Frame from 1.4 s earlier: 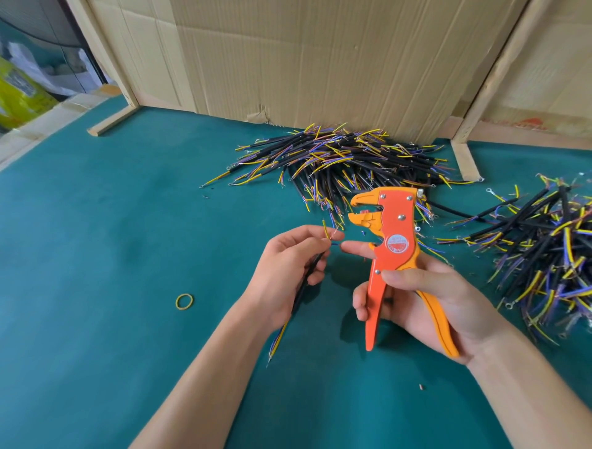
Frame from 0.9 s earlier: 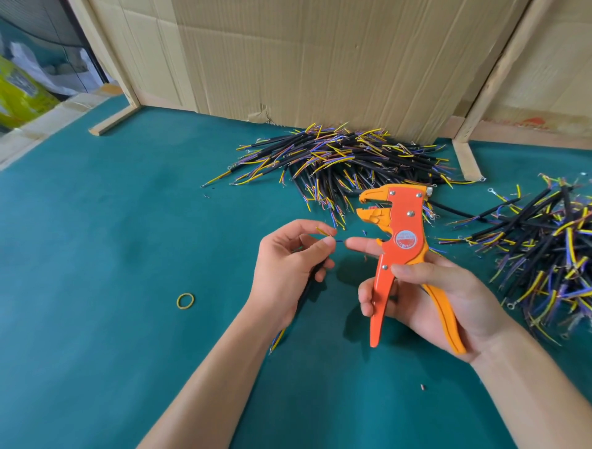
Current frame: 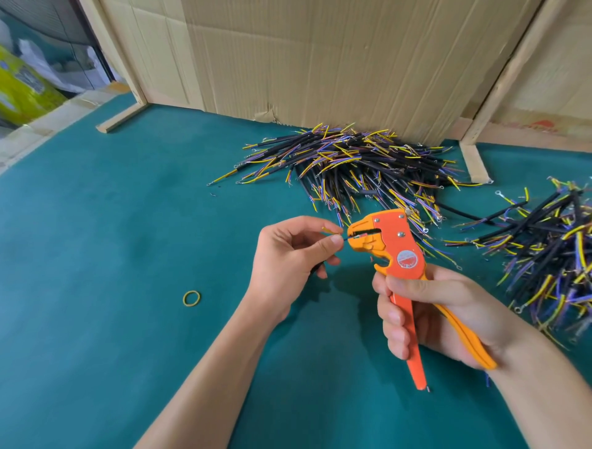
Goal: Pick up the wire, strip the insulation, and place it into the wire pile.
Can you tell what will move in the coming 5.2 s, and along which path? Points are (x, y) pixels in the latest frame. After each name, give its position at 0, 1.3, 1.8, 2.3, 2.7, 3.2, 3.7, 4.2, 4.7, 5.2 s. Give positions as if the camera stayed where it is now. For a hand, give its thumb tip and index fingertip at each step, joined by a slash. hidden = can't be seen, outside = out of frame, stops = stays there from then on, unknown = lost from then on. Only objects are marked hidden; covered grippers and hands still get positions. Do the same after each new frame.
orange wire stripper: (406, 264) (392, 264) (398, 263) (396, 264) (400, 264) (403, 265) (405, 268) (405, 264) (416, 249) (447, 306)
black sleeved wire with colored leads: (316, 268) (331, 233) (334, 233) (337, 234) (338, 235) (341, 237) (340, 240) (337, 241) (330, 238) hidden
left hand: (337, 241)/(338, 236) (334, 236)/(334, 233) (338, 237)/(339, 232) (338, 239)/(339, 233) (339, 239)/(339, 233) (340, 240)/(340, 234) (344, 245)/(335, 227) (343, 248)/(323, 228) (333, 247)/(330, 247) unknown
right hand: (381, 287)/(379, 290) (373, 292)/(348, 273) (376, 289)/(362, 286) (380, 294)/(363, 286) (377, 295)/(367, 288) (381, 293)/(372, 288) (384, 300)/(379, 294) (379, 283)/(409, 302) (397, 268)/(375, 260) (397, 271)/(386, 261)

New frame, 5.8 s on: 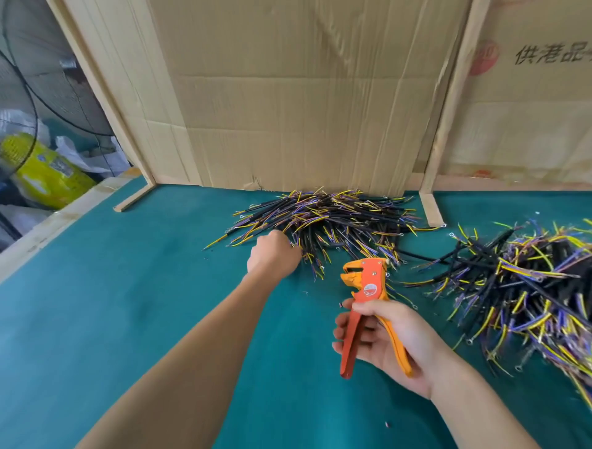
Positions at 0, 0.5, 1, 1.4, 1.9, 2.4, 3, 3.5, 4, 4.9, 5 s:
orange wire stripper: (371, 294) (376, 290) (423, 267) (441, 262) (456, 259) (469, 258) (482, 258) (452, 265) (397, 283) (361, 294) (362, 293)
black sleeved wire with colored leads: hidden (292, 252) (360, 298) (365, 299) (375, 297) (371, 293) (372, 295) (353, 292) (321, 286) (280, 283) (284, 286)
left hand: (295, 250)/(286, 255) (309, 273)/(307, 282) (336, 344)/(328, 349) (339, 351)/(327, 355) (335, 349)/(325, 350) (321, 342)/(315, 341) (329, 343)/(321, 340) (288, 316)/(289, 317) (250, 296)/(257, 280) (292, 270)/(293, 279) (301, 275)/(302, 283)
right hand: (351, 309)/(339, 305) (359, 303)/(342, 298) (403, 280)/(377, 261) (426, 269)/(394, 252) (443, 264)/(412, 248) (460, 265)/(423, 249) (477, 263)/(436, 250) (438, 274)/(408, 265) (381, 301)/(361, 290) (342, 314)/(328, 304) (343, 314)/(329, 304)

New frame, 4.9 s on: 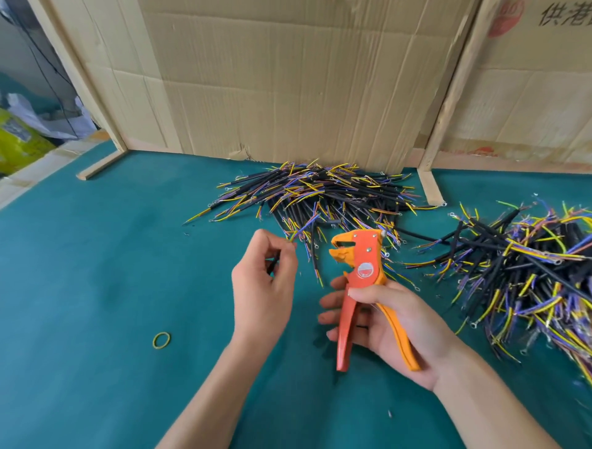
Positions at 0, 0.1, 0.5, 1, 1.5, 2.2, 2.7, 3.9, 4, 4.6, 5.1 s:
orange wire stripper: (365, 275) (366, 274) (376, 265) (369, 274) (366, 276) (391, 260) (375, 266) (382, 262) (378, 266) (368, 276) (367, 277)
black sleeved wire with colored leads: (274, 262) (278, 265) (305, 257) (299, 257) (289, 259) (303, 260) (307, 265) (295, 269) (288, 267) (299, 263) (301, 264)
left hand: (287, 248)/(289, 258) (297, 254)/(298, 263) (314, 266)/(318, 232) (304, 263)/(316, 243) (307, 252)/(311, 256) (315, 259)/(320, 260) (324, 263)/(323, 268) (309, 257)/(318, 257) (301, 250)/(311, 252) (302, 251)/(307, 253) (305, 253)/(311, 251)
right hand: (345, 297)/(327, 286) (346, 298)/(328, 286) (360, 285)/(338, 275) (352, 303)/(331, 287) (349, 307)/(329, 291) (363, 285)/(351, 267) (352, 296)/(336, 271) (365, 284)/(339, 267) (361, 289)/(338, 275) (344, 303)/(328, 293) (346, 316)/(327, 295)

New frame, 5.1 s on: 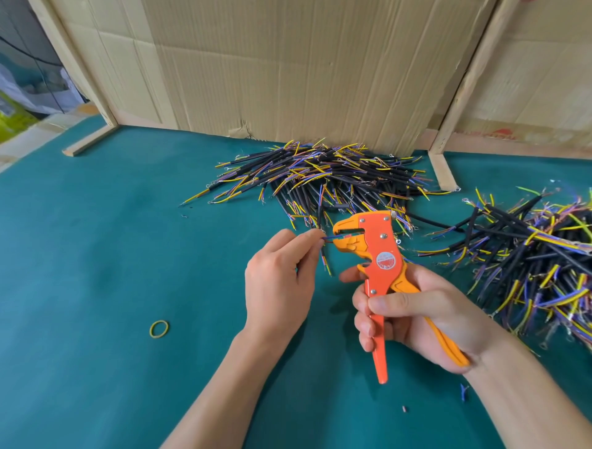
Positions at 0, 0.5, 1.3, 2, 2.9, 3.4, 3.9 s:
orange wire stripper: (385, 266) (390, 264) (387, 265) (388, 265) (408, 252) (378, 268) (381, 268)
black sleeved wire with colored leads: (310, 250) (312, 249) (308, 247) (308, 248) (292, 248) stops
left hand: (314, 238)/(321, 236) (315, 237)/(322, 238) (311, 236)/(319, 237) (311, 236)/(319, 236) (308, 229)/(315, 235) stops
right hand: (363, 308)/(338, 284) (363, 288)/(341, 284) (361, 305)/(339, 286) (364, 302)/(340, 287) (374, 284)/(355, 274) (349, 315)/(337, 290) (347, 305)/(347, 297)

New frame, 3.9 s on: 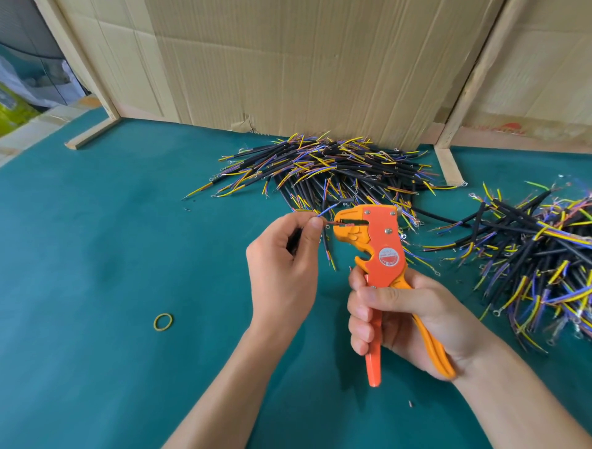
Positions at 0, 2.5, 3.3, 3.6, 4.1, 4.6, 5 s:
orange wire stripper: (388, 262) (444, 246) (472, 233) (464, 233) (427, 239) (480, 228) (480, 226)
black sleeved wire with colored leads: hidden hidden (366, 262) (365, 275) (326, 307) (368, 254) (354, 234)
left hand: (312, 218)/(321, 229) (384, 177)/(381, 169) (352, 276)/(351, 277) (367, 273)/(371, 274) (351, 254)/(355, 257) (342, 284)/(354, 262) (311, 241)/(312, 244)
right hand: (353, 298)/(352, 291) (406, 262)/(390, 254) (449, 253)/(398, 232) (435, 248)/(394, 228) (404, 262)/(369, 235) (457, 239)/(418, 216) (459, 235)/(421, 213)

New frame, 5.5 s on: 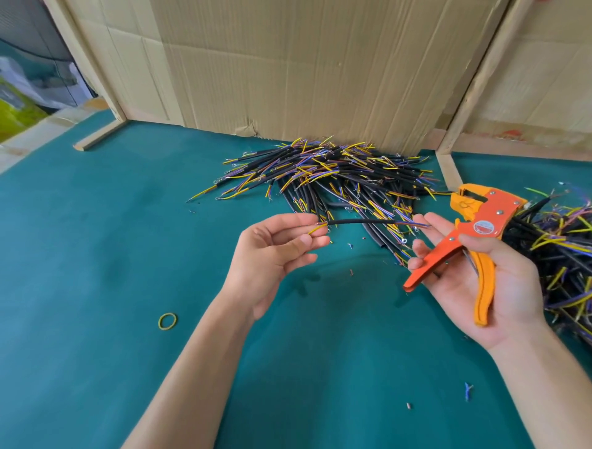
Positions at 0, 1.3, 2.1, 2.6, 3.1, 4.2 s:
orange wire stripper: (480, 233) (377, 266) (403, 250) (395, 254) (397, 253) (403, 252)
black sleeved wire with colored leads: (363, 221) (283, 237) (317, 253) (314, 257) (320, 258) (312, 257)
left hand: (310, 239)/(316, 222) (299, 219)/(288, 202) (330, 256)/(347, 236) (342, 241)/(354, 256) (340, 257)/(341, 249) (342, 249)/(343, 243)
right hand: (461, 236)/(425, 218) (363, 290)/(325, 279) (378, 273)/(348, 245) (369, 273)/(338, 253) (370, 277)/(342, 254) (377, 278)/(345, 247)

